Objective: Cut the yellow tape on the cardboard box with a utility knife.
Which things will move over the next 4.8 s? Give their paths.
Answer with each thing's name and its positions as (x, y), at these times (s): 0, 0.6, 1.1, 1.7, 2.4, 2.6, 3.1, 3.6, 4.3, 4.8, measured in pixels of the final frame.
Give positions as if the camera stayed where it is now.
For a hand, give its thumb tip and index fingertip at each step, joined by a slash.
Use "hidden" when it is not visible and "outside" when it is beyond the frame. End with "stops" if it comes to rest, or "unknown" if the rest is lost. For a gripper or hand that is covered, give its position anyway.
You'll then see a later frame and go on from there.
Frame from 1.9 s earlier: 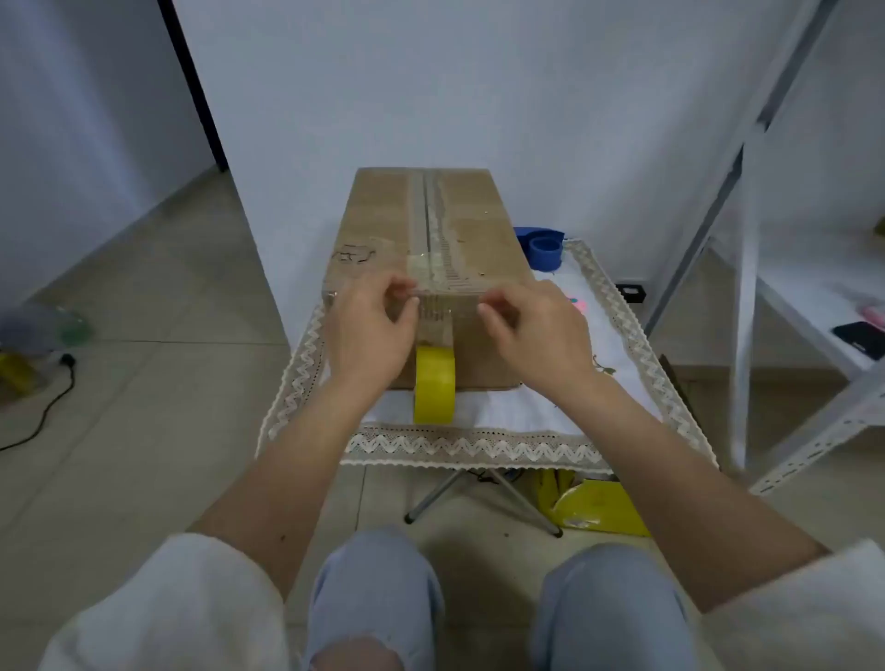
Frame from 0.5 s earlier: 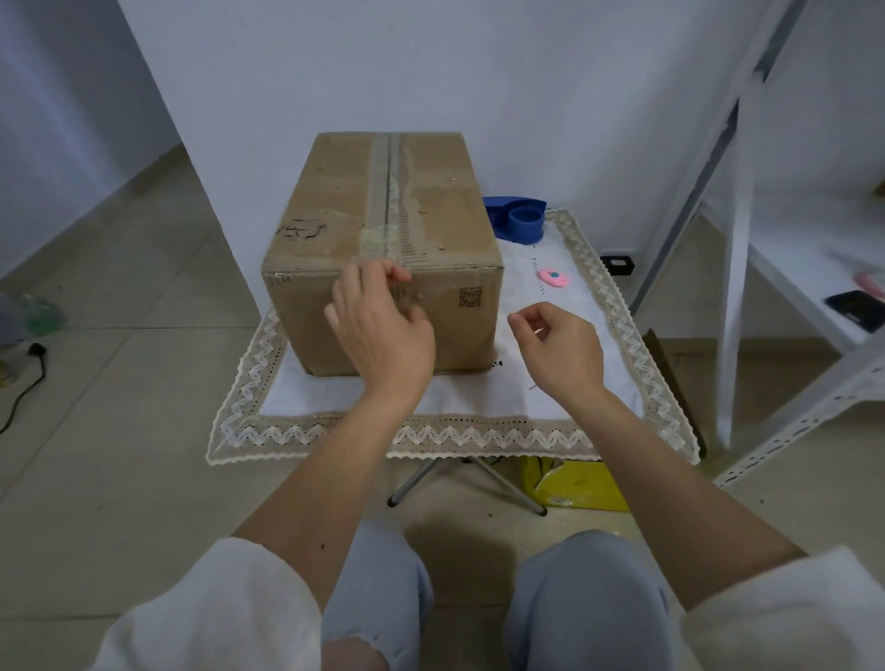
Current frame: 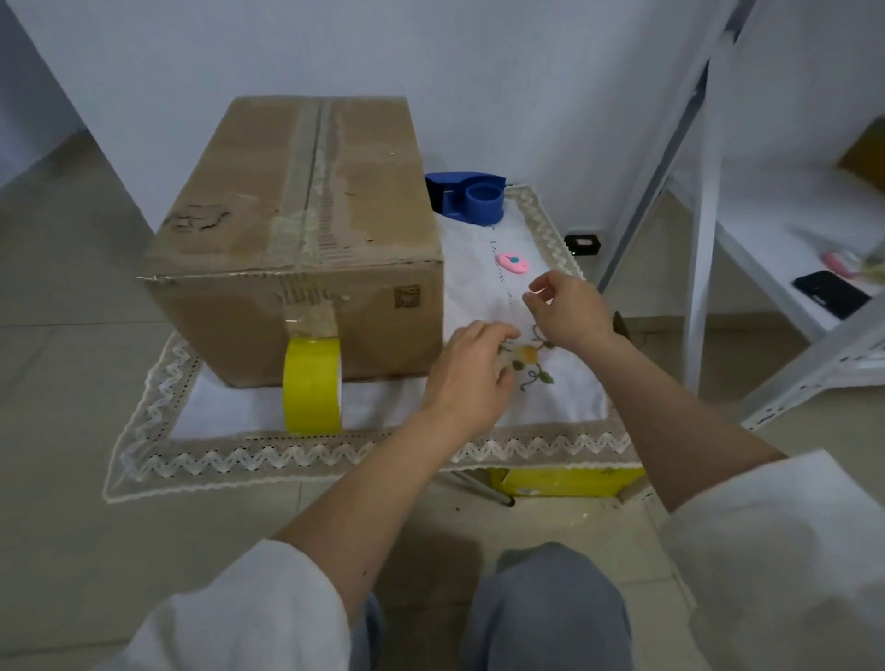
small pink utility knife: (513, 261) (513, 261) (512, 259) (498, 234) (336, 330) (328, 330) (319, 337) (321, 339) (294, 358) (258, 359)
left hand: (507, 366)/(518, 331) (514, 346)/(506, 318) (515, 348)/(506, 319) (454, 320)/(453, 290) (308, 331)/(299, 348) (307, 333)/(303, 348) (315, 342)/(295, 339) (314, 341)/(301, 342) (301, 351)/(293, 339) (294, 354)/(313, 379)
right hand: (529, 288)/(534, 283) (506, 252)/(525, 246) (510, 263)/(521, 251) (500, 226)/(513, 207) (358, 317)/(344, 302) (351, 319)/(340, 300) (345, 319)/(339, 307) (343, 322)/(343, 315) (319, 339)/(335, 328) (290, 337)/(315, 323)

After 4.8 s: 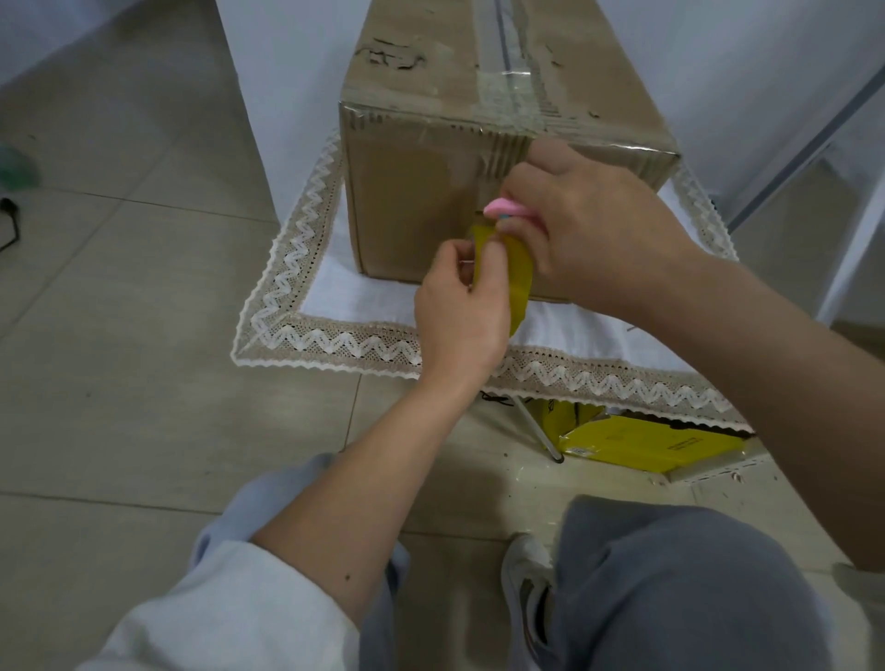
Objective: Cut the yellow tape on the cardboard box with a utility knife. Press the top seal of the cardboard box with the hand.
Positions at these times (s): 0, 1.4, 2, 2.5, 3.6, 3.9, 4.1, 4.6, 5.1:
yellow tape roll: (502, 278) (504, 276) (487, 283) (564, 305) (642, 306) (669, 317) (657, 305) stops
small pink utility knife: (510, 210) (516, 219) (571, 251) (676, 280) (694, 293) (686, 301) stops
left hand: (504, 228)/(503, 265) (485, 240)/(528, 274) (474, 251)/(511, 275) (569, 279)/(568, 330) (666, 348)/(658, 326) (685, 297)/(682, 280) (653, 235)/(654, 237) (459, 110)/(471, 68) (501, 136)/(493, 100)
right hand: (497, 209)/(519, 202) (510, 207)/(526, 202) (561, 249)/(581, 252) (652, 272)/(651, 272) (680, 292)/(685, 288) (738, 209)/(721, 208) (753, 165)/(737, 156) (551, 134)/(564, 93) (528, 147)/(548, 109)

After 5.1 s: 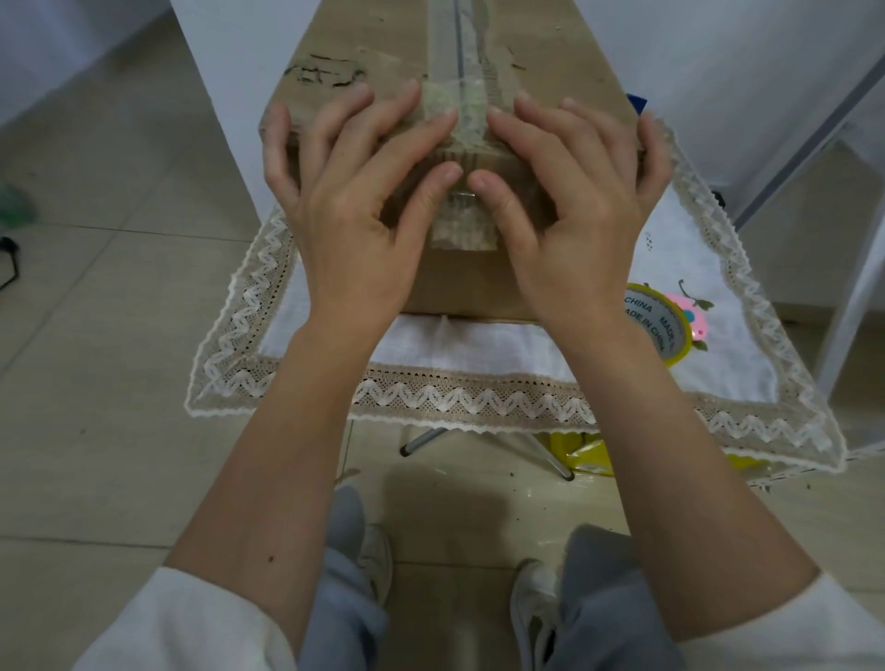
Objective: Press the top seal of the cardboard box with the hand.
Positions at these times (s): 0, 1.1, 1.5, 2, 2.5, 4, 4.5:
left hand: (449, 152)/(437, 111) (455, 198)/(431, 125) (459, 249)/(430, 127) (432, 180)/(429, 121) (453, 225)/(435, 116) (467, 228)/(448, 63) (461, 240)/(433, 97)
right hand: (482, 162)/(503, 116) (463, 203)/(507, 118) (461, 260)/(508, 120) (495, 183)/(510, 120) (458, 245)/(508, 118) (470, 240)/(478, 77) (471, 228)/(517, 91)

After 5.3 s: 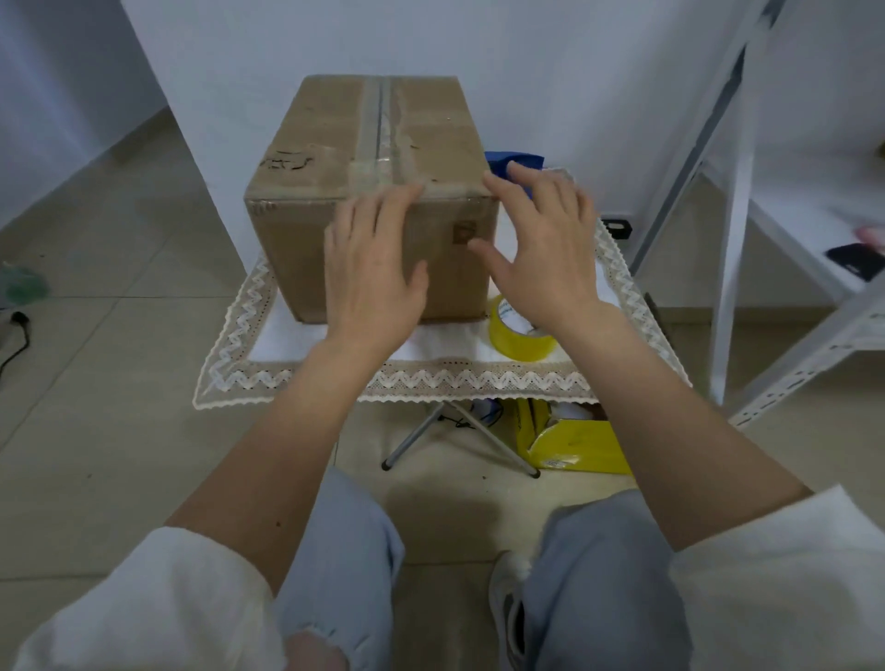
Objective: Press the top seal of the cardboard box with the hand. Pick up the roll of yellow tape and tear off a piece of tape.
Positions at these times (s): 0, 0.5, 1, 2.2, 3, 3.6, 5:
yellow tape roll: (524, 327) (530, 319) (528, 318) (527, 277) (527, 280) (527, 280) (518, 275)
left hand: (419, 264)/(414, 185) (537, 332)/(544, 311) (563, 350)/(539, 341) (546, 300)/(538, 289) (550, 314)/(541, 296) (551, 313)/(542, 289) (540, 295)/(535, 281)
right hand: (475, 242)/(492, 178) (584, 276)/(584, 269) (586, 288)/(579, 292) (551, 280)/(546, 266) (551, 302)/(540, 275) (554, 294)/(538, 269) (544, 292)/(550, 275)

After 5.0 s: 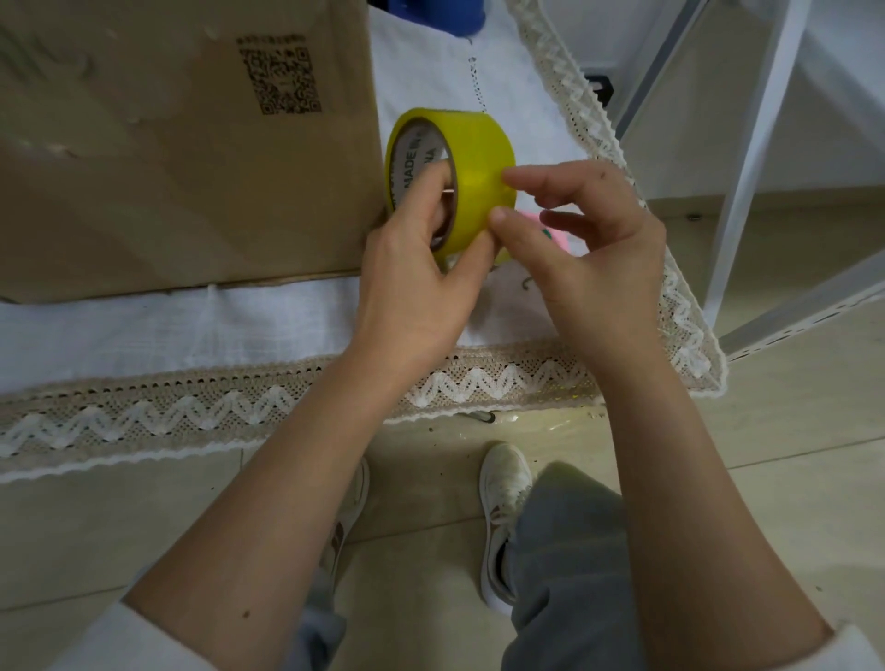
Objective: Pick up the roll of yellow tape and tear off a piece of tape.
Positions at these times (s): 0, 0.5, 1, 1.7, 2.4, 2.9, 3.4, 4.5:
yellow tape roll: (451, 184) (458, 189) (465, 194) (471, 198) (495, 209) (484, 216) (492, 200) (493, 243)
left hand: (494, 222)/(484, 193) (503, 228)/(492, 196) (511, 223)/(497, 206) (520, 232)/(513, 221) (528, 235)/(507, 261) (526, 198)/(502, 215) (530, 180)/(496, 209) (499, 121)/(476, 68)
right hand: (501, 217)/(512, 182) (518, 190)/(516, 190) (527, 188)/(523, 184) (530, 176)/(525, 182) (574, 158)/(566, 166) (588, 157)/(576, 168) (597, 152)/(577, 159) (544, 151)/(609, 115)

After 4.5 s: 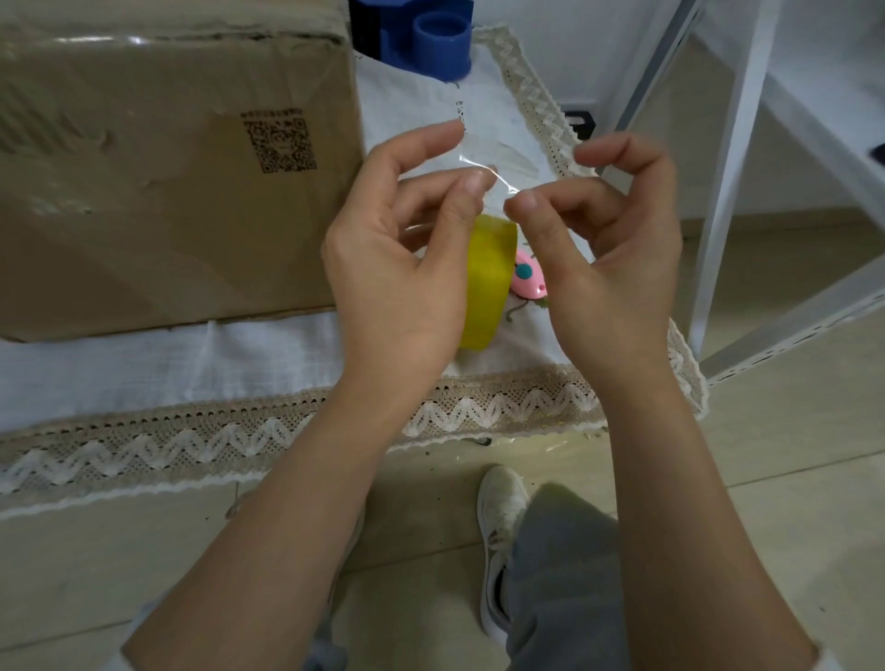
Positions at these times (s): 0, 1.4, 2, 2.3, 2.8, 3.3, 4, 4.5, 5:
yellow tape roll: (477, 281) (479, 285) (479, 281) (486, 283) (483, 278) (485, 271) (482, 242) stops
left hand: (479, 173)/(457, 130) (453, 163)/(455, 142) (473, 205)/(451, 137) (453, 226)/(447, 152) (514, 247)/(454, 220) (507, 261)/(493, 293) (501, 252)/(501, 272) (494, 259)/(497, 267) (490, 266)/(495, 271)
right hand: (522, 198)/(579, 166) (504, 226)/(523, 184) (512, 228)/(526, 192) (511, 222)/(524, 207) (522, 213)/(530, 198) (517, 218)/(509, 202) (523, 206)/(530, 185) (520, 209)/(537, 176) (533, 195)/(547, 191)

